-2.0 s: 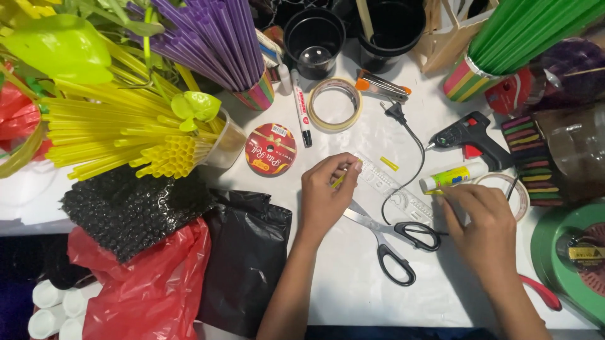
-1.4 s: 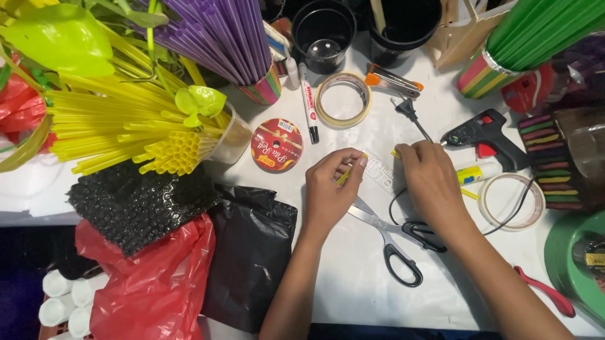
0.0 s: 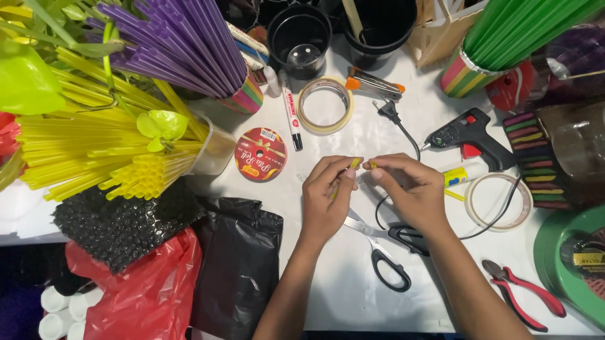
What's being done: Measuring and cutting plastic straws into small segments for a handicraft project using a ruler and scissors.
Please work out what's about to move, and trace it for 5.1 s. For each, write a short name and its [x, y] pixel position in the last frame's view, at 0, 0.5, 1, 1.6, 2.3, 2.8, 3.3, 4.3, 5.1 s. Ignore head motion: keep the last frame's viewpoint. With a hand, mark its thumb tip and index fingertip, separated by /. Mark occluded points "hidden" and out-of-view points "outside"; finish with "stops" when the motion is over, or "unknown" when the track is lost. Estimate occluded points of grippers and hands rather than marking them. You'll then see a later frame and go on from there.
long yellow straw: [344, 179] [350, 177] [357, 176] stops
left hand: [349, 169]/[358, 160] [356, 170]/[359, 162] [364, 181]/[365, 169] [364, 180]/[364, 169] [360, 176]/[364, 166] stops
right hand: [369, 170]/[369, 161] [371, 176]/[377, 154] stops

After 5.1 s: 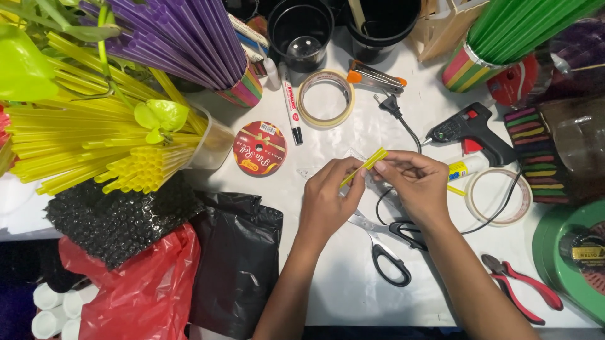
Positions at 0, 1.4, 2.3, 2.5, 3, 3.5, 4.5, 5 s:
black-handled scissors: [376, 234] [376, 234] [376, 234] [375, 233] [416, 250] [429, 238] [408, 240] [402, 234]
long yellow straw: [359, 170] [360, 171] [342, 167] [344, 167] [344, 171] [365, 189] [374, 203] [357, 202]
left hand: [363, 170]/[361, 165] [362, 171]/[362, 166] [344, 168]/[345, 167] [344, 170]/[347, 171] [345, 175]/[345, 176] [366, 195]/[368, 192] [374, 210]/[373, 208] [372, 199]/[371, 199]
right hand: [373, 165]/[380, 154] [373, 165]/[380, 154] [388, 221]/[398, 202] [390, 263]/[402, 227] [443, 296]/[440, 272] [431, 288]/[444, 259] [408, 269]/[421, 264] [400, 254]/[421, 262]

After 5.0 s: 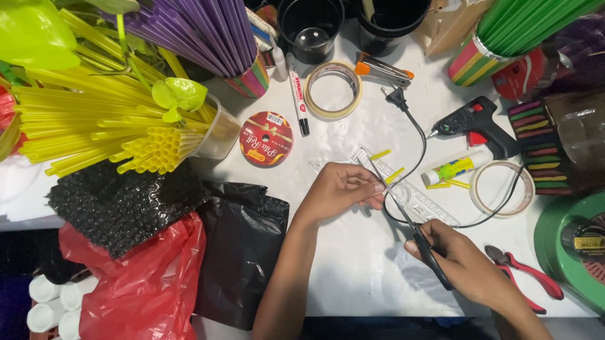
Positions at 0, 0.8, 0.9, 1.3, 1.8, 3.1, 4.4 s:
black-handled scissors: [410, 225] [416, 218] [402, 231] [390, 239] stops
long yellow straw: [367, 192] [336, 151] [317, 145] [331, 150] [332, 153] [338, 165] [345, 168]
short yellow straw segment: [394, 176] [394, 176] [394, 176] [394, 176] [376, 199] [399, 138] [430, 126]
left hand: [382, 189]/[381, 189] [341, 143]/[347, 139] [324, 138]/[328, 135] [338, 144]/[339, 139] [340, 145]/[341, 138] [365, 158]/[366, 154] [373, 158]/[378, 153]
right hand: [408, 244]/[429, 252] [427, 257]/[451, 232] [418, 266]/[440, 237] [405, 266]/[423, 239] [393, 195]/[383, 193] [381, 158]/[377, 148] [381, 161]/[382, 151]

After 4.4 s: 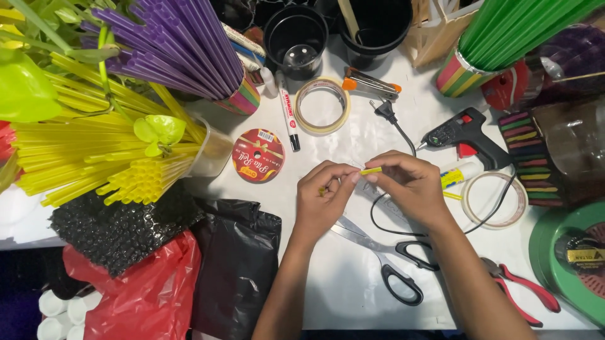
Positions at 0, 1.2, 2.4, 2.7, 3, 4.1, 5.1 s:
long yellow straw: [329, 185] [343, 186] [341, 189] [339, 185] [349, 187] [337, 164] [368, 176]
short yellow straw segment: [372, 171] [361, 170] [373, 175] [368, 177] [355, 190] hidden [376, 169]
left hand: [356, 175]/[360, 170] [357, 174]/[355, 172] [357, 186]/[358, 169] [343, 190]/[350, 174] [331, 202]/[347, 148] [343, 164]/[340, 159] [371, 182]/[370, 171]
right hand: [366, 177]/[367, 166] [368, 167]/[364, 171] [369, 175]/[373, 172] [363, 186]/[371, 168] [349, 198]/[350, 179] [361, 182]/[364, 175] [369, 175]/[378, 159]

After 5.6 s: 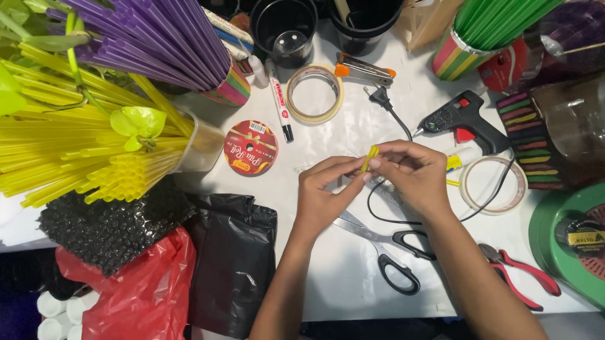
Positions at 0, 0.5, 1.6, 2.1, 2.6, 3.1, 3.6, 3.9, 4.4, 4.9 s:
long yellow straw: [364, 166] [362, 169] [360, 171] [357, 176] [357, 176] [357, 175] [365, 168] [366, 168] [364, 171] [362, 173]

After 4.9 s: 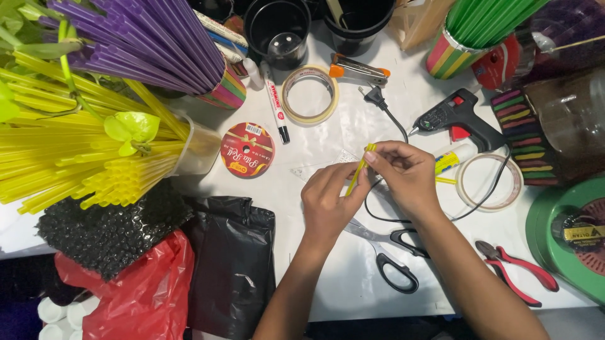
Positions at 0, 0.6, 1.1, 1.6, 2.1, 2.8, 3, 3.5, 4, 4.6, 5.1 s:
black-handled scissors: [378, 242] [378, 242] [378, 242] [378, 242] [378, 242] [458, 260] [462, 255] [413, 241] [406, 240] [387, 231] [382, 247]
long yellow straw: [357, 173] [356, 173] [361, 164] [335, 163] [336, 169] [340, 175] [364, 192] [382, 211] [378, 211] [349, 202] [300, 150]
left hand: [364, 167]/[359, 161] [361, 168]/[359, 163] [358, 166]/[360, 161] [338, 161]/[340, 156] [337, 168]/[340, 171] [342, 178]/[344, 179] [364, 196]/[365, 197] [382, 215]/[385, 212] [378, 215]/[381, 213] [362, 199]/[364, 199] [302, 150]/[308, 151]
right hand: [363, 154]/[366, 149] [363, 153]/[367, 149] [363, 153]/[367, 148] [377, 146]/[379, 136] [404, 273]/[424, 237] [458, 309]/[462, 281] [454, 296]/[456, 282] [416, 279]/[432, 279] [407, 267]/[421, 277] [386, 249]/[409, 267] [392, 272]/[418, 250]

